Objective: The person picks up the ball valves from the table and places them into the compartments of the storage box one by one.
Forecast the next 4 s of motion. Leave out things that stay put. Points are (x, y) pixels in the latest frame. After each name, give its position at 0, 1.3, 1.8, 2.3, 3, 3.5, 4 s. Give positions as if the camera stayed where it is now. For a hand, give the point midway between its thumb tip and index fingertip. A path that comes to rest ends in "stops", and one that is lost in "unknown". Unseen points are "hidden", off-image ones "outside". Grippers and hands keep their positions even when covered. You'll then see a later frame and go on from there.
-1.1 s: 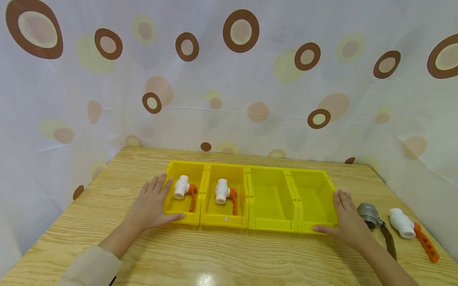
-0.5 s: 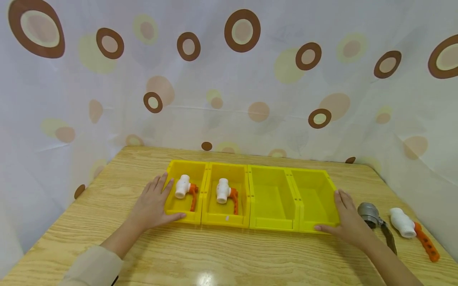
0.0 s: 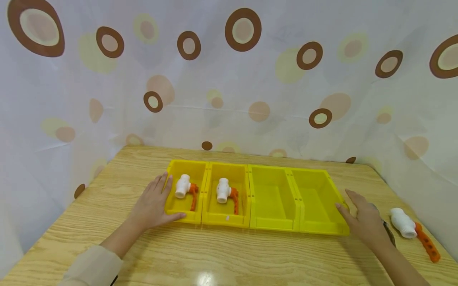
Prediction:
gray metal ball valve with dark handle: (375, 212) (375, 212) (369, 213) (370, 213) (369, 213) (369, 211) (368, 206)
right hand: (341, 196) (368, 207) (368, 212) (367, 213) (367, 213) (367, 212) (366, 205)

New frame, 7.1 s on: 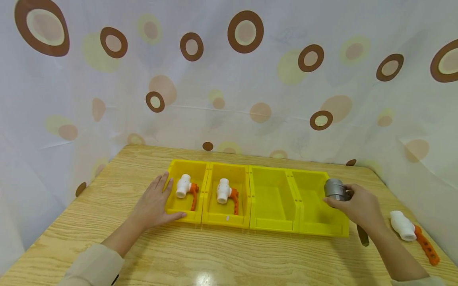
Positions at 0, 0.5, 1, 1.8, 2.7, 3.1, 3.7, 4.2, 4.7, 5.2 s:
gray metal ball valve with dark handle: (336, 191) (327, 189) (317, 188) (300, 185) (284, 183) (278, 182) (272, 180) (270, 179) (269, 177) (267, 176)
right hand: (334, 192) (325, 191) (316, 190) (300, 187) (285, 184) (279, 182) (273, 181) (272, 180) (270, 178) (268, 177)

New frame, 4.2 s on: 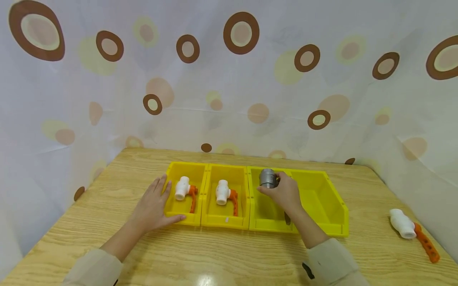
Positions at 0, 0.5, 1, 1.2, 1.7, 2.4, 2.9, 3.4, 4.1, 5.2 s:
gray metal ball valve with dark handle: (269, 180) (268, 177) (266, 176) (265, 176) (264, 178) (263, 181) (263, 182) (262, 184) stops
right hand: (270, 180) (268, 178) (267, 178) (266, 178) (266, 179) (266, 183) (265, 185) stops

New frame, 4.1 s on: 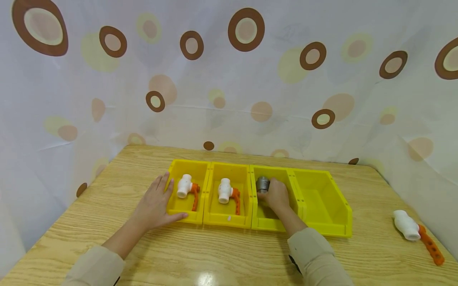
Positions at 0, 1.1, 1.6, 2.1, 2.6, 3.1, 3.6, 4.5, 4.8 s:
right hand: (266, 188) (267, 187) (267, 185) (270, 179) (284, 180) (303, 180) (325, 183) (351, 191) (362, 192)

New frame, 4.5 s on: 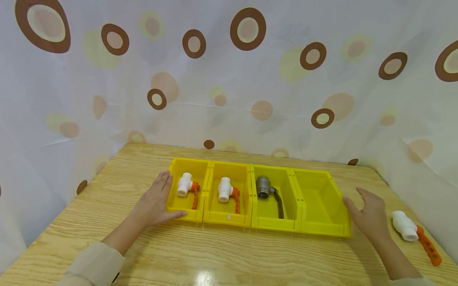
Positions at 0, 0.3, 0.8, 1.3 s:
right hand: (351, 191) (361, 192) (370, 198) (380, 202)

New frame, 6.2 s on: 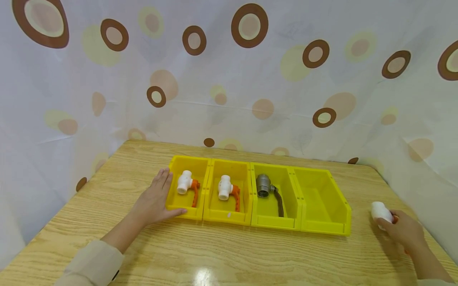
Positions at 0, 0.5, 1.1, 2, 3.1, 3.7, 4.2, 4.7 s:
large white ball valve with orange handle: (383, 214) (379, 208) (372, 202) (364, 193) (347, 183) (336, 182) (326, 179) (318, 180)
right hand: (383, 212) (377, 205) (371, 199) (363, 192) (347, 184) (335, 182) (327, 180) (319, 182)

